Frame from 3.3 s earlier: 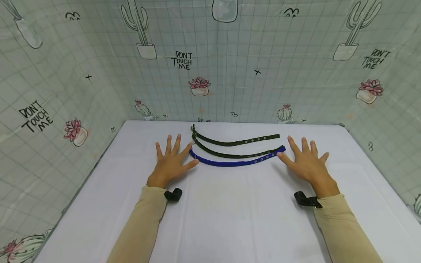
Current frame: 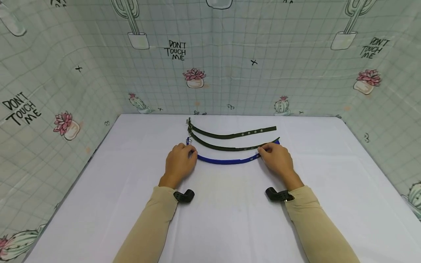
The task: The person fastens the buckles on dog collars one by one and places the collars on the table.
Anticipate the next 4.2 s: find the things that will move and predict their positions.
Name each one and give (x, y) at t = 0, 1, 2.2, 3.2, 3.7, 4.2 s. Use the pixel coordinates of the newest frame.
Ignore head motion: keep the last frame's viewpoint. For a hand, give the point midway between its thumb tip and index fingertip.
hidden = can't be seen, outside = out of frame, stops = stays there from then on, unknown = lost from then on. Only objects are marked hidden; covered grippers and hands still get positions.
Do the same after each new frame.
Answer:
blue dog collar: (230, 161) (229, 166) (229, 173) (227, 182) (229, 186) (229, 186)
left hand: (198, 151) (192, 143) (197, 140) (200, 139) (205, 141) (214, 143)
right hand: (261, 148) (262, 150) (265, 137) (248, 140) (240, 146) (234, 151)

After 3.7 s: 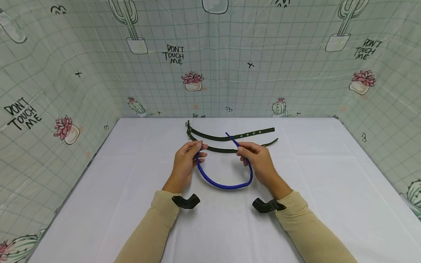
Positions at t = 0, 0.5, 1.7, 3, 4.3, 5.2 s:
left hand: (204, 143) (212, 145) (216, 146) (224, 152) (210, 144) (230, 154)
right hand: (238, 147) (233, 152) (230, 154) (226, 152) (225, 156) (229, 147)

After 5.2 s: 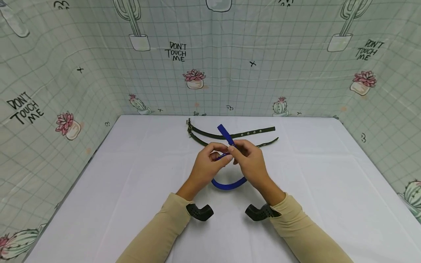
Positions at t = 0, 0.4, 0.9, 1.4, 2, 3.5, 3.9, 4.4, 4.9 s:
blue dog collar: (226, 187) (226, 190) (226, 191) (224, 187) (223, 184) (218, 181) (218, 181) (224, 186) (231, 189)
right hand: (230, 145) (233, 141) (241, 134) (239, 138) (243, 147) (235, 155) (232, 153) stops

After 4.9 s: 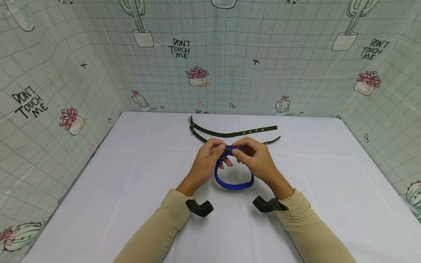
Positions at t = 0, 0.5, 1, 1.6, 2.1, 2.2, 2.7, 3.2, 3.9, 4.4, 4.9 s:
blue dog collar: (233, 187) (231, 186) (232, 187) (234, 184) (234, 185) (234, 186) (235, 188) (237, 192) (242, 196) (236, 188) (236, 187)
left hand: (227, 146) (224, 143) (218, 140) (218, 138) (227, 148) (227, 148) (227, 150) (228, 153) (229, 155) (228, 152) (228, 150)

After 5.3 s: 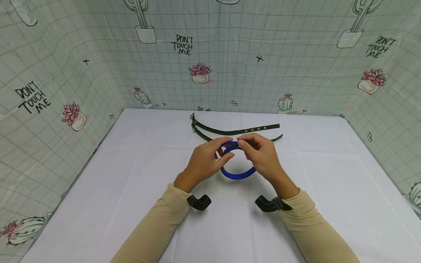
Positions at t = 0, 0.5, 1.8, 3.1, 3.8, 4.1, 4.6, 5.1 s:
blue dog collar: (238, 177) (235, 174) (234, 181) (224, 172) (223, 179) stops
right hand: (239, 141) (239, 142) (237, 144) (237, 146) (240, 141) (241, 143) (242, 147) (242, 150)

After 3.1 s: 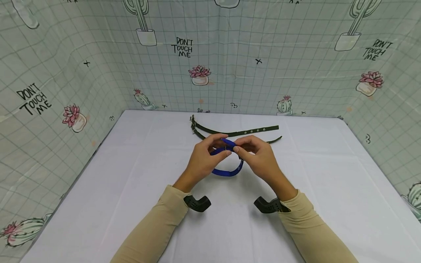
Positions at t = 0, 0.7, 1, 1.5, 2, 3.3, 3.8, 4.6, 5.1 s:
left hand: (230, 144) (232, 149) (233, 150) (235, 150) (235, 151) (234, 148) (231, 146) (229, 145) (228, 144)

